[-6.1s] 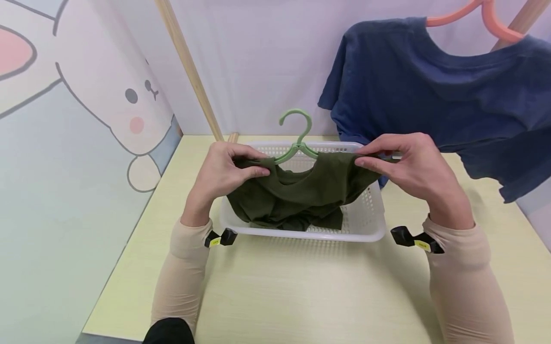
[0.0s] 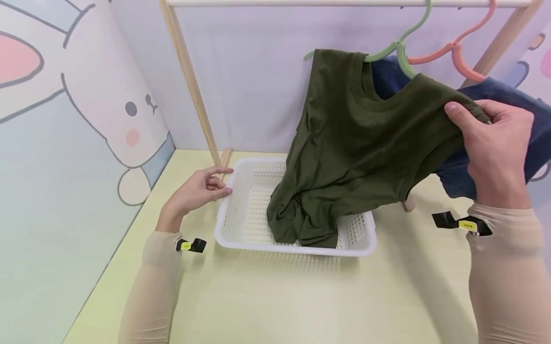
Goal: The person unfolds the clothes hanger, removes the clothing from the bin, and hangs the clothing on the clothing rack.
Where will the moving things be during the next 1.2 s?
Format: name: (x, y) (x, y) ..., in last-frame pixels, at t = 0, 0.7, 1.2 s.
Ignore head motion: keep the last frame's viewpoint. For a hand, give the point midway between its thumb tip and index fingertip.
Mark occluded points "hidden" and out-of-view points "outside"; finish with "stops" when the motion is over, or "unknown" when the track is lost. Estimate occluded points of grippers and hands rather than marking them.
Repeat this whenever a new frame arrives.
right hand: (454, 104) (484, 82) (458, 67)

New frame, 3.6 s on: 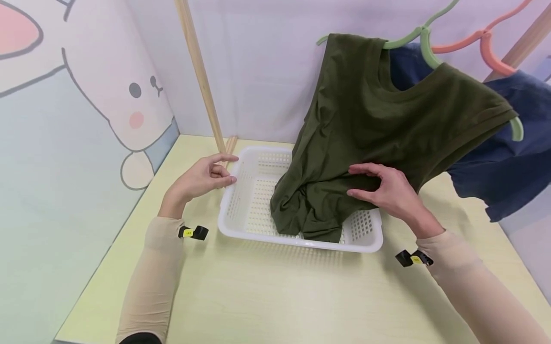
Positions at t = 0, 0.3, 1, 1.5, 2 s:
right hand: (352, 182) (352, 187) (357, 185) (361, 180) (368, 162)

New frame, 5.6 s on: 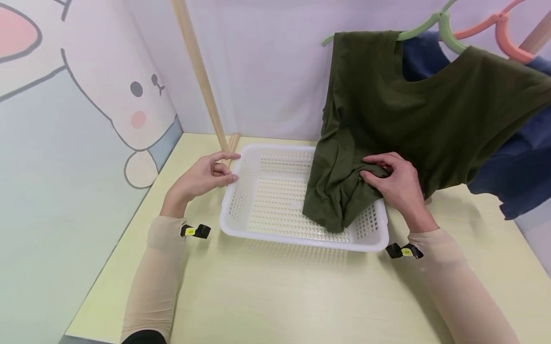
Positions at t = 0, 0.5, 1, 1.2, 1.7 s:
olive green sleeveless shirt: (398, 122) (397, 121) (399, 121) (397, 118) (400, 106)
right hand: (365, 166) (367, 165) (375, 158) (381, 149) (414, 103)

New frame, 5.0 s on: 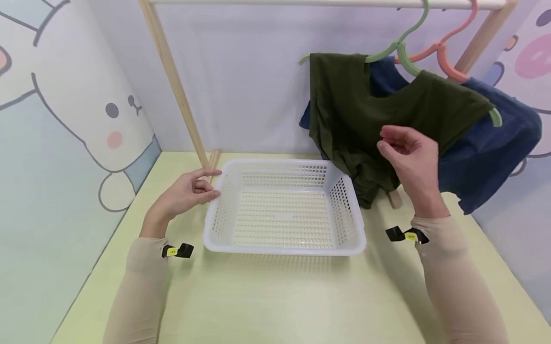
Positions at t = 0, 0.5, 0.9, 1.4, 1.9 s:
right hand: (385, 136) (390, 102) (374, 136) (375, 149) (376, 150)

